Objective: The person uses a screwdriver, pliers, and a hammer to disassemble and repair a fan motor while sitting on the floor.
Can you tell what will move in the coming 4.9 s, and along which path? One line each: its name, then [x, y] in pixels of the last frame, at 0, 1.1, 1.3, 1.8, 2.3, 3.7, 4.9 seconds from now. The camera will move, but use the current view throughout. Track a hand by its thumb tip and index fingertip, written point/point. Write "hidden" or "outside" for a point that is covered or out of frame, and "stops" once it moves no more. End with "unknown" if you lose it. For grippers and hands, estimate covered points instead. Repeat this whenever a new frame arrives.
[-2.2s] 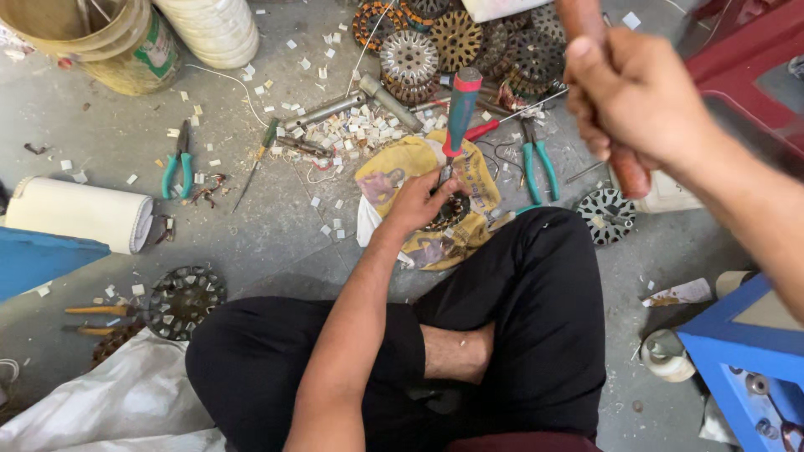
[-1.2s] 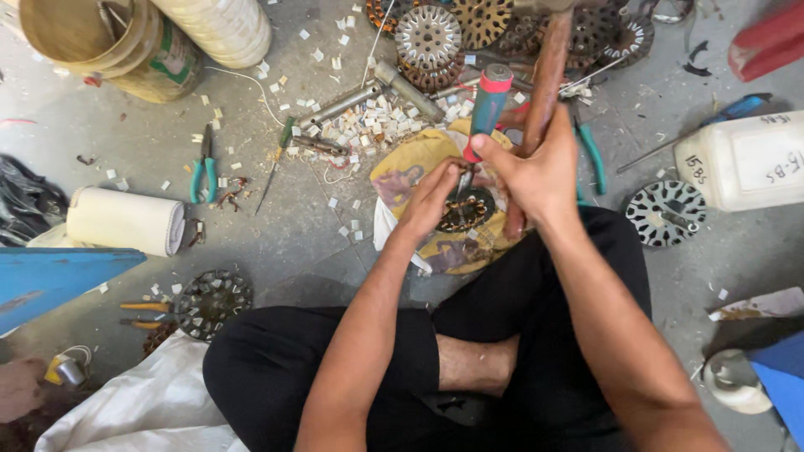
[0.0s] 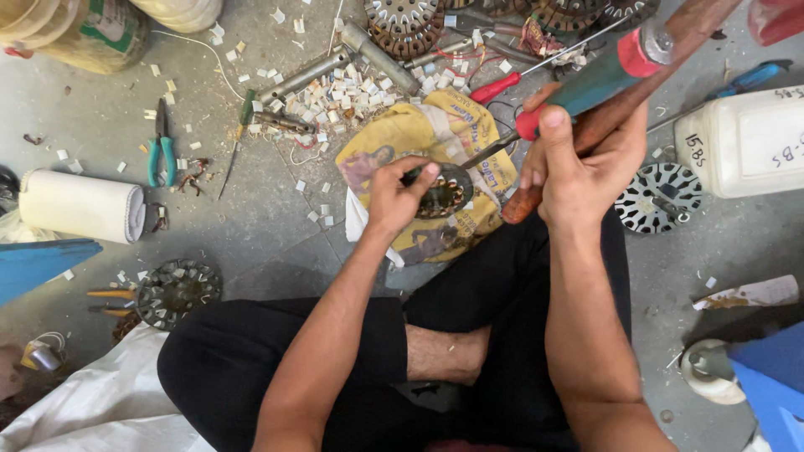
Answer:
wooden-handled hammer: [634, 94] [547, 95] [530, 98] [465, 83] [478, 73] outside outside
large green and red screwdriver: [553, 108] [483, 127] [475, 119] [431, 119] [441, 105] [474, 79] [473, 67]
left hand: [435, 169]/[435, 168] [436, 174]/[434, 180] [438, 168]/[441, 164] [449, 173]/[444, 173] [449, 162]/[452, 168] [456, 148]/[463, 155] [464, 148]/[471, 148]
right hand: [554, 108]/[590, 88] [477, 128]/[510, 100] [469, 122]/[502, 92] [420, 133]/[458, 106] [444, 110]/[465, 93] outside/[759, 38] outside

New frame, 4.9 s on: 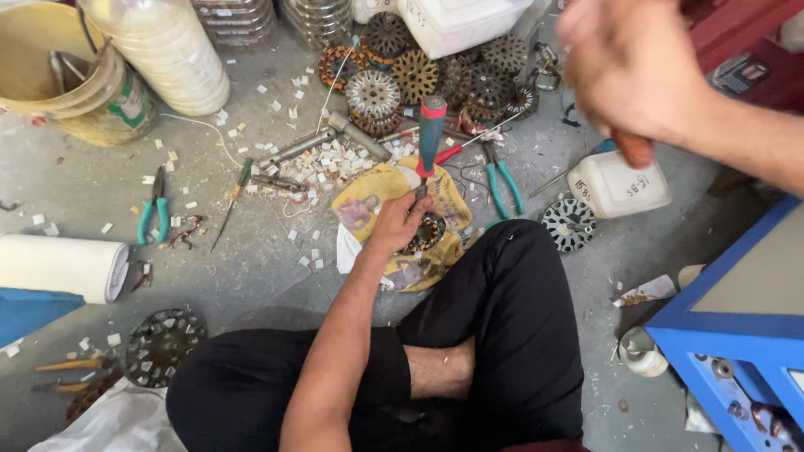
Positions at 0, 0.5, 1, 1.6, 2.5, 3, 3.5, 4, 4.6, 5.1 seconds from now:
wooden-handled hammer: [597, 31] [600, 39] [529, 120] [483, 124] [568, 163] [558, 177] [505, 162] [474, 161] [444, 160] [443, 161]
large green and red screwdriver: [427, 151] [423, 160] [426, 165] [421, 178] [514, 163] [504, 180] [453, 190] [432, 188] [410, 179] [407, 179]
fan motor stator with copper windings: [422, 231] [422, 231] [422, 231] [422, 231] [417, 250] [410, 247] [410, 252] [417, 244] stops
left hand: [429, 201]/[431, 204] [427, 211]/[431, 214] [429, 213]/[433, 215] [422, 226]/[433, 227] [409, 236]/[415, 230] [386, 231]/[387, 231] [399, 237]/[397, 240] [399, 228]/[408, 216] [417, 228]/[414, 236] [416, 229]/[411, 236]
right hand: [586, 38]/[591, 84] [542, 66]/[563, 102] [525, 123]/[562, 143] [438, 157]/[473, 133] [515, 162]/[559, 138] [512, 165]/[558, 145] [455, 176]/[503, 143] [436, 170]/[474, 140] [409, 170]/[437, 152] [410, 172]/[433, 154]

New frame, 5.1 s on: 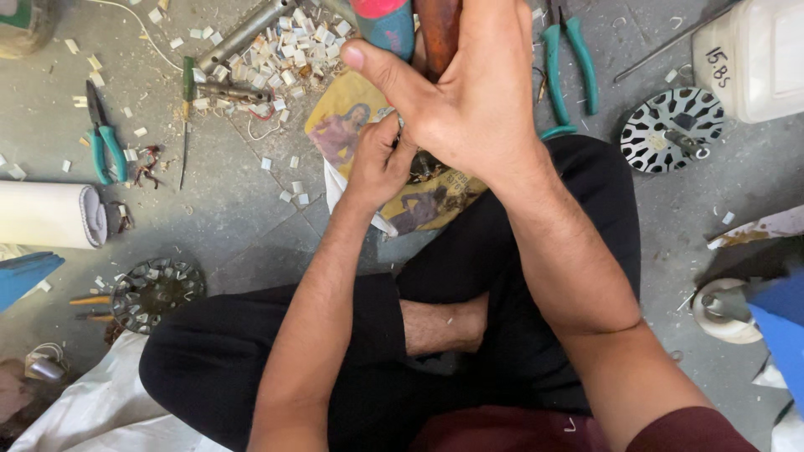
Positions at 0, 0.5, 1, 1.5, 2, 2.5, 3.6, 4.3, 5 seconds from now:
wooden-handled hammer: [440, 23] outside outside hidden outside hidden hidden hidden outside
large green and red screwdriver: [392, 44] [404, 52] [427, 8] [430, 2] [438, 22] [445, 21] [457, 29] [453, 24] [442, 55]
left hand: [423, 123]/[419, 129] [431, 103]/[429, 115] [426, 98]/[442, 91] [426, 94]/[439, 103] [427, 104]/[442, 111] [438, 104]/[448, 116] [445, 118]/[453, 122] [446, 118]/[454, 123] [443, 129]/[453, 139]
right hand: [370, 53]/[415, 6] [375, 4]/outside outside unknown

